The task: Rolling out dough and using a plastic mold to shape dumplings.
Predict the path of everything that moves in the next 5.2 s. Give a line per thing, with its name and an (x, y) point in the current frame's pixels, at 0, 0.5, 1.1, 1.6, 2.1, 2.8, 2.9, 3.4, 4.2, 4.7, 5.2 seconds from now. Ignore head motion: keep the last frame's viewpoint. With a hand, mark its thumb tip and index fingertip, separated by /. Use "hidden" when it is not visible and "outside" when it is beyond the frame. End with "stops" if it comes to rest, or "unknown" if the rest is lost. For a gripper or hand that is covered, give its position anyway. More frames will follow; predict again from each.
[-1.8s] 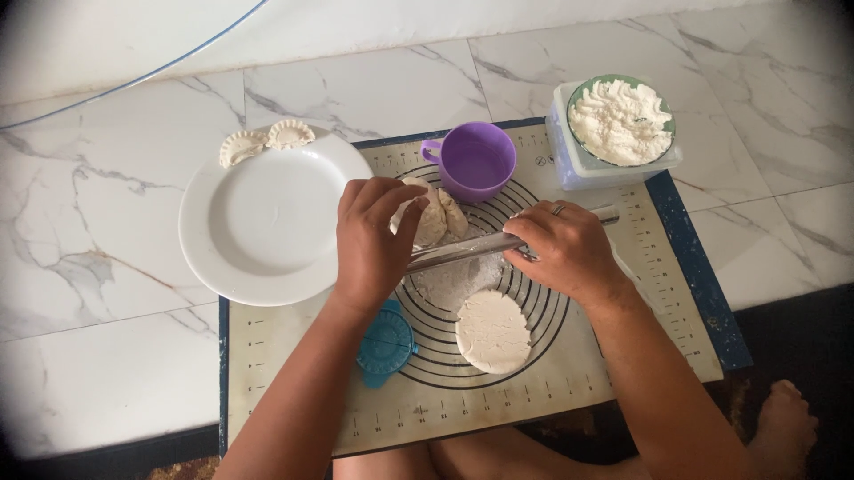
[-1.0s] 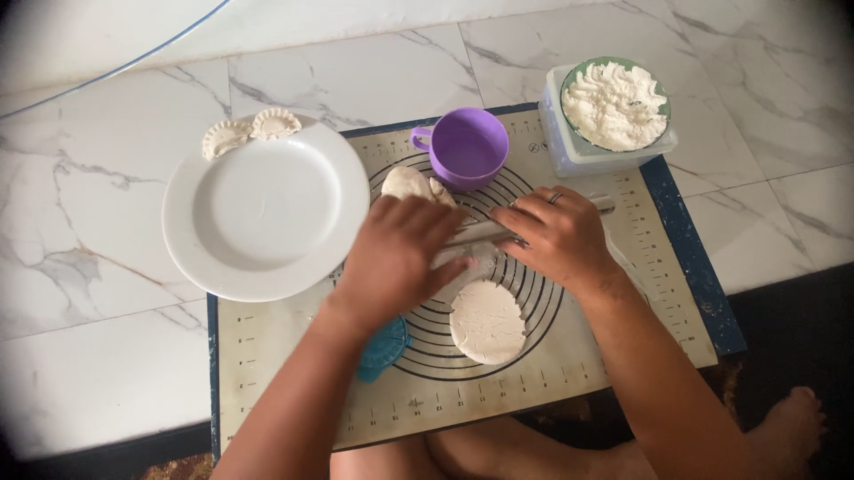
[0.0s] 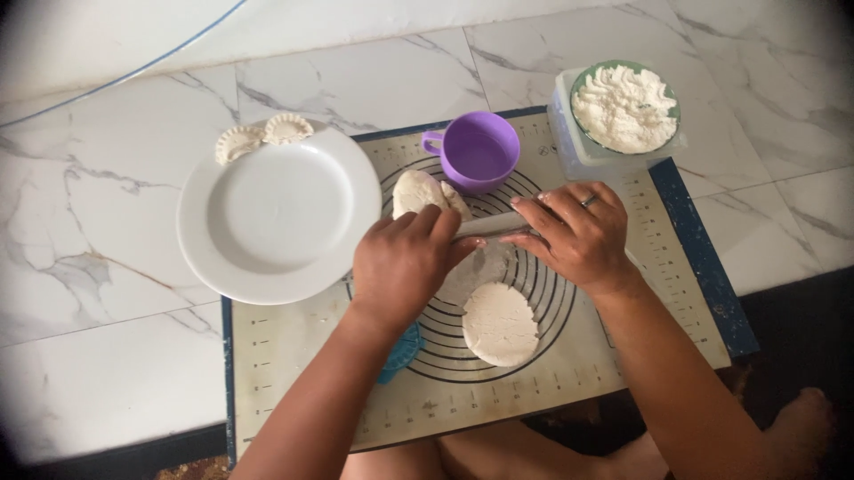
metal rolling pin: (496, 224) (493, 232) (493, 235) (495, 235) (491, 236) (481, 231) stops
left hand: (475, 239)/(446, 225) (480, 245)/(439, 232) (470, 240)/(441, 233) (477, 242)/(441, 228) (460, 233)/(438, 233) (451, 235)/(452, 219) (450, 233)/(452, 218) (452, 227)/(456, 221) (454, 244)/(447, 218) stops
right hand: (504, 240)/(516, 202) (508, 243)/(523, 207) (504, 238)/(524, 209) (507, 234)/(529, 213) (514, 239)/(527, 219) (504, 244)/(512, 216) (502, 241)/(509, 211) (500, 240)/(509, 218) (521, 233)/(522, 212) stops

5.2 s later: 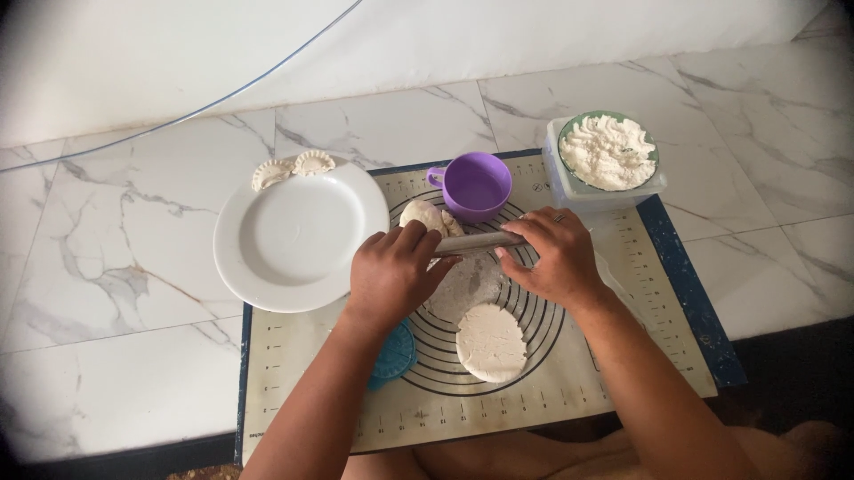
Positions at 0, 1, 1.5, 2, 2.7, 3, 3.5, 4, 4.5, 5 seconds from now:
metal rolling pin: (468, 243) (469, 243) (466, 240) (465, 240) (464, 241) (465, 240) (465, 240) (462, 235) (447, 218) (469, 236)
left hand: (448, 258)/(434, 237) (439, 256)/(438, 235) (433, 243)/(440, 230) (431, 244)/(437, 232) (430, 244)/(437, 232) (433, 243)/(440, 233) (431, 243)/(440, 231) (429, 244)/(434, 228) (420, 231)/(410, 215) (450, 252)/(443, 230)
right hand: (501, 248)/(505, 230) (495, 253)/(505, 230) (498, 251)/(500, 229) (512, 244)/(500, 232) (509, 245)/(501, 233) (505, 247)/(504, 233) (507, 244)/(505, 233) (524, 235)/(512, 226) (515, 244)/(518, 254) (493, 243)/(507, 214)

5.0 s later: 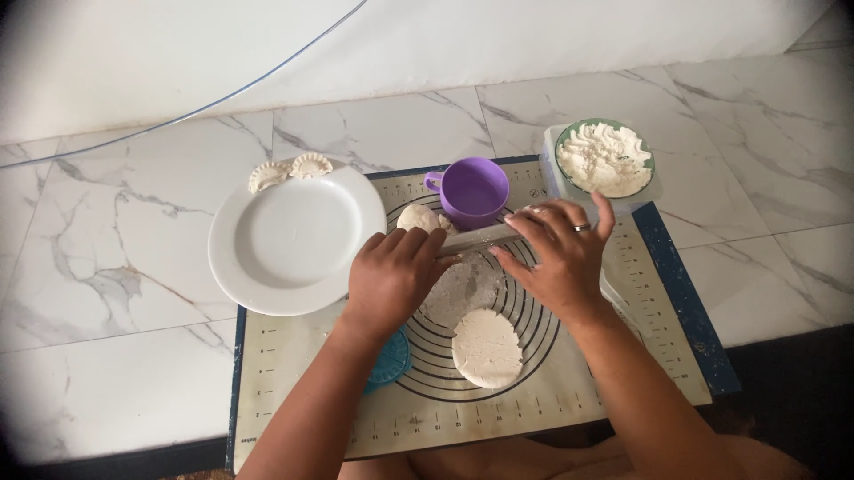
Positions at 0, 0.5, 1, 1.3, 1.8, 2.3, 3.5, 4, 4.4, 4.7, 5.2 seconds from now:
metal rolling pin: (468, 240) (466, 236) (536, 196) (534, 224) (530, 218) (534, 234) stops
blue plastic dumpling mold: (390, 359) (390, 359) (390, 359) (390, 359) (383, 352) (403, 336) (395, 263) stops
translucent plastic knife: (614, 293) (614, 293) (614, 293) (614, 293) (614, 293) (614, 293) (614, 293) (600, 268) (635, 263) (559, 336) (539, 353)
left hand: (449, 255)/(442, 233) (446, 242)/(452, 245) (417, 223)/(416, 227) (410, 288)/(410, 283) (380, 344)/(392, 307) (401, 322)/(411, 294) (400, 247)/(388, 235) stops
right hand: (492, 247)/(506, 218) (499, 246)/(498, 224) (537, 222)/(554, 201) (533, 237)/(546, 216) (532, 236)/(548, 217) (484, 333)/(477, 295) (466, 365)/(457, 335) (617, 294)/(624, 285) (671, 311)/(669, 299) (594, 384)/(589, 344) (562, 398)/(562, 372)

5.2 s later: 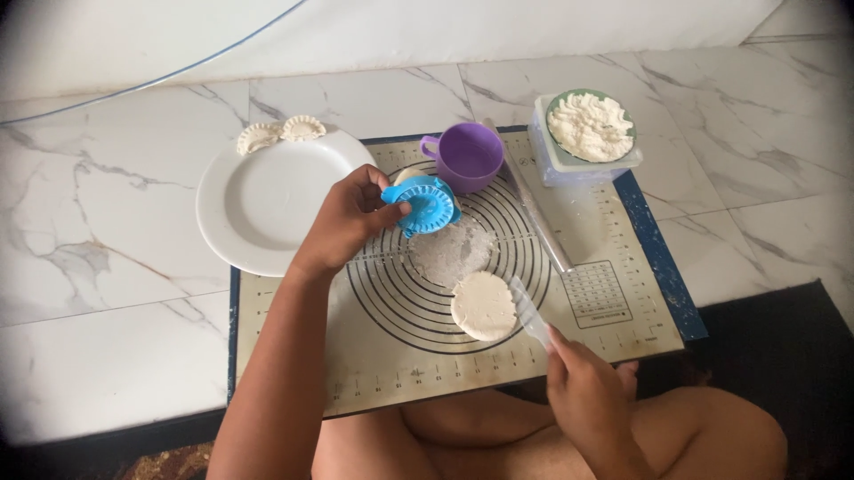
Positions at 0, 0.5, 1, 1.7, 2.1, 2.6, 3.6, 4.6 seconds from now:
blue plastic dumpling mold: (424, 205) (424, 207) (423, 205) (424, 207) (421, 205) (417, 196) (405, 172) (393, 183)
flat round dough wrapper: (483, 307) (482, 307) (481, 303) (476, 305) (459, 313) (456, 306) (458, 312) (468, 332)
translucent plastic knife: (531, 315) (519, 331) (505, 341) (486, 347) (476, 352) (561, 304) (595, 235) (595, 235)
left hand: (404, 211)/(392, 198) (406, 213)/(392, 200) (404, 210)/(390, 197) (407, 213)/(392, 199) (405, 212)/(389, 198) (405, 204)/(391, 192) (381, 182)/(376, 163) (376, 187)/(370, 167)
right hand: (552, 357)/(551, 333) (530, 349)/(525, 321) (517, 361)/(514, 333) (502, 363)/(500, 346) (500, 367)/(492, 352) (589, 316)/(574, 302) (460, 342)/(429, 294) (470, 338)/(456, 329)

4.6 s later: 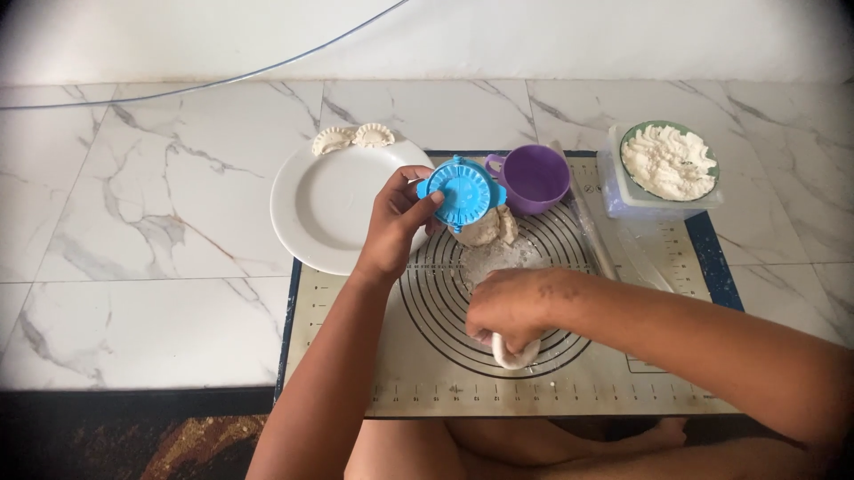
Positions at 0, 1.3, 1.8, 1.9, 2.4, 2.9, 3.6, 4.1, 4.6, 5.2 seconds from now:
blue plastic dumpling mold: (460, 193) (501, 247) (496, 234) (497, 235) (498, 225) (497, 223) (492, 218) (493, 222) (486, 221) (496, 226)
flat round dough wrapper: (515, 349) (541, 222) (538, 224) (538, 221) (538, 218) (537, 216) (532, 210) (531, 214) (520, 205) (523, 206)
left hand: (441, 195)/(437, 175) (493, 232)/(499, 227) (491, 233)/(500, 226) (491, 232)/(500, 226) (491, 228)/(498, 224) (491, 227)/(498, 222) (488, 222)/(496, 217) (491, 229)/(497, 225) (475, 219)/(487, 217) (494, 230)/(501, 218)
right hand: (514, 355)/(500, 343) (543, 223)/(544, 197) (544, 222)/(545, 202) (545, 211)/(549, 192) (536, 214)/(539, 193) (521, 228)/(528, 188) (524, 232)/(525, 192) (520, 220)/(526, 200) (527, 210)/(522, 197) (512, 227)/(515, 210)

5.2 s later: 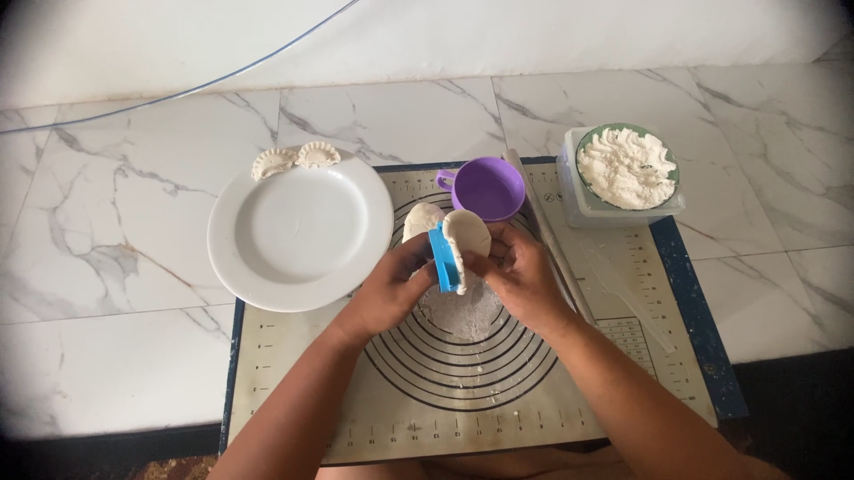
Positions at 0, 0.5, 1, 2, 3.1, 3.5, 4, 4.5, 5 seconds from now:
blue plastic dumpling mold: (444, 257) (442, 250) (442, 264) (450, 266) (404, 234) (441, 273) (441, 276) (438, 261) (429, 254)
flat round dough wrapper: (466, 240) (457, 231) (464, 246) (472, 248) (423, 232) (451, 258) (452, 259) (453, 254) hidden
left hand: (438, 267)/(452, 246) (440, 261)/(443, 241) (453, 282)/(441, 243) (459, 283)/(449, 249) (398, 243)/(413, 230) (444, 283)/(450, 267) (446, 284)/(448, 267) (447, 262)/(442, 252) (441, 250)/(436, 242)
right hand: (462, 257)/(467, 236) (456, 276)/(456, 237) (463, 290)/(457, 226) (475, 269)/(467, 247) (463, 269)/(459, 243) (467, 286)/(442, 242) (463, 268)/(448, 247) (470, 260)/(449, 244) (455, 269)/(448, 236)

